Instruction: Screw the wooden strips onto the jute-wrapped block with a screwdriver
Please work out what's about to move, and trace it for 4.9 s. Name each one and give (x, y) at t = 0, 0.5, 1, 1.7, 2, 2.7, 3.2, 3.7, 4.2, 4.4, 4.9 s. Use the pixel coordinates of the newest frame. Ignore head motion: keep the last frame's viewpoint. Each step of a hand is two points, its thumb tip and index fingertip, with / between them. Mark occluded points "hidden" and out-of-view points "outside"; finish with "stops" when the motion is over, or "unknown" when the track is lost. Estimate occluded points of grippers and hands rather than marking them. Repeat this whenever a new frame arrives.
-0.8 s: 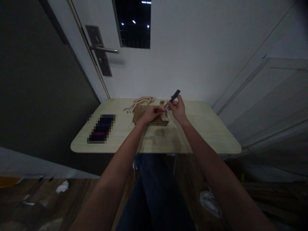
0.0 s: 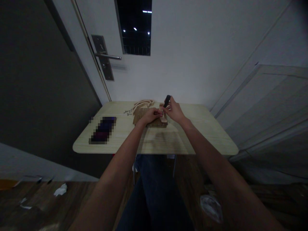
left hand: (162, 116)/(162, 116) (162, 116)/(162, 116) (162, 117)/(162, 116) (162, 116)/(162, 116) (163, 116)/(161, 117) (163, 116)/(161, 117) (163, 116)/(162, 116) (163, 116)/(162, 115) (157, 111)/(161, 108) (155, 113)/(158, 111) (153, 113)/(154, 110)
right hand: (161, 108)/(164, 100) (163, 106)/(163, 97) (165, 101)/(161, 99) (165, 100)/(160, 96) (165, 100)/(159, 96) (164, 103)/(160, 97) (164, 103)/(160, 96) (165, 104)/(162, 94) (165, 104)/(160, 95) (164, 104)/(161, 94) (163, 101)/(161, 93)

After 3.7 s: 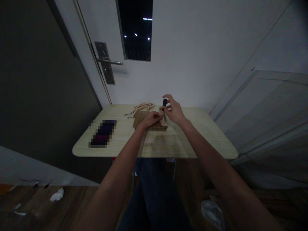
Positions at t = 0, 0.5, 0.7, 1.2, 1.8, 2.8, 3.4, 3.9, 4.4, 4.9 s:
left hand: (163, 119)/(162, 119) (157, 114)/(161, 112) (155, 116)/(158, 114) (153, 117)/(154, 113) stops
right hand: (165, 108)/(162, 98) (165, 107)/(160, 99) (164, 108)/(161, 98) (163, 105)/(161, 97) (163, 102)/(165, 94) (162, 104)/(165, 95) (163, 105)/(166, 96) stops

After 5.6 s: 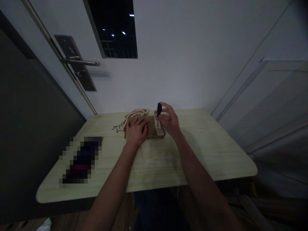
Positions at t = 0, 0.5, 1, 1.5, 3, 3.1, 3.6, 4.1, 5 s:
left hand: (147, 126)/(148, 121) (147, 126)/(148, 121) (147, 126)/(148, 121) (147, 126)/(148, 121) (147, 126)/(148, 122) (147, 126)/(148, 122) (146, 126)/(148, 122) (147, 126)/(149, 121) (149, 131)/(156, 128)

